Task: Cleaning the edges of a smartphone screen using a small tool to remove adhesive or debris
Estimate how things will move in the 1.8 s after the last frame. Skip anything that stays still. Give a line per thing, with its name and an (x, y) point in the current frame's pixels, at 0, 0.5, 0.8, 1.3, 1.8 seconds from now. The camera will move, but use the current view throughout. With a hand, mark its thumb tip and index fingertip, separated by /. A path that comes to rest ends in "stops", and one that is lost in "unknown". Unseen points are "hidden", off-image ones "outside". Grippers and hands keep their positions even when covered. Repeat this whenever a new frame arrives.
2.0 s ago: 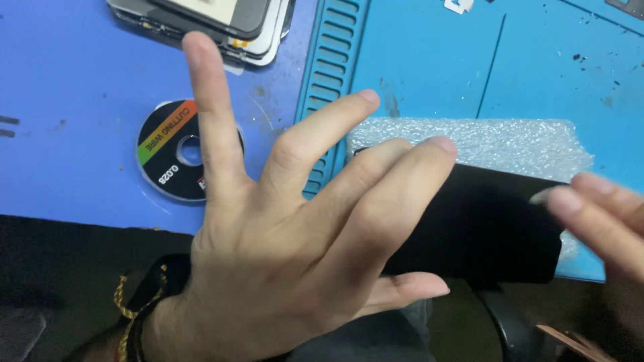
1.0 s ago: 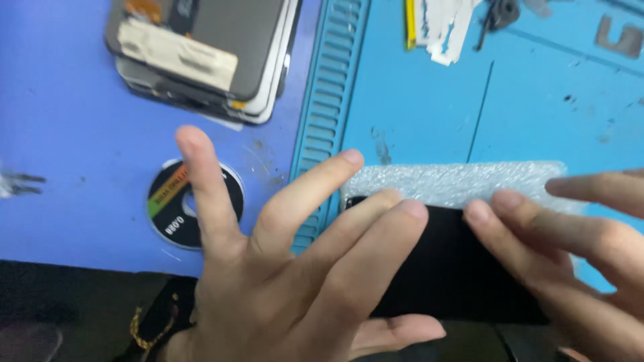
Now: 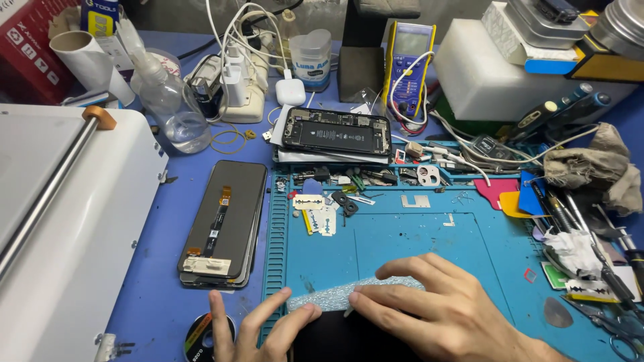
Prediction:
black smartphone screen: (352, 340) (348, 341) (354, 342) (354, 348) (365, 352)
small white cleaning tool: (349, 311) (349, 315) (362, 317) (350, 315) (388, 313)
left hand: (322, 316)/(311, 308) (318, 316)/(311, 312) (316, 315)/(310, 310) (315, 320)/(310, 313) (306, 328)/(313, 312)
right hand: (379, 326)/(353, 298) (375, 323)/(354, 300) (387, 319)/(364, 298) (375, 322)/(352, 295) (410, 312)/(387, 293)

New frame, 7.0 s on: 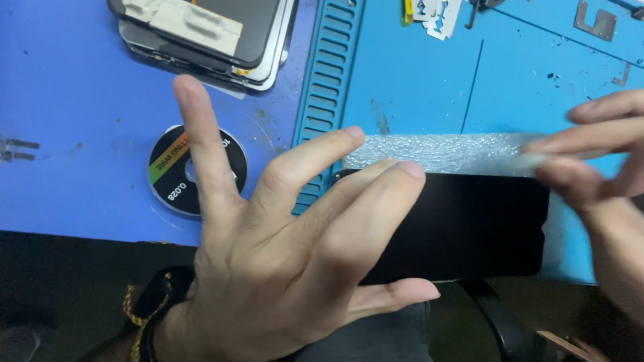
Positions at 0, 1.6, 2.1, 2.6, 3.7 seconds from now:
black smartphone screen: (441, 226) (427, 237) (427, 241) (491, 236) (469, 235)
small white cleaning tool: (529, 161) (456, 187) (572, 174) (565, 205) (451, 182)
left hand: (443, 301)/(407, 173) (445, 307)/(406, 179) (447, 315)/(397, 186) (475, 300)/(485, 159) (467, 258)/(414, 168)
right hand: (541, 156)/(552, 144) (486, 195)/(520, 245) (582, 182)/(571, 156) (565, 213)/(559, 199) (478, 189)/(468, 218)

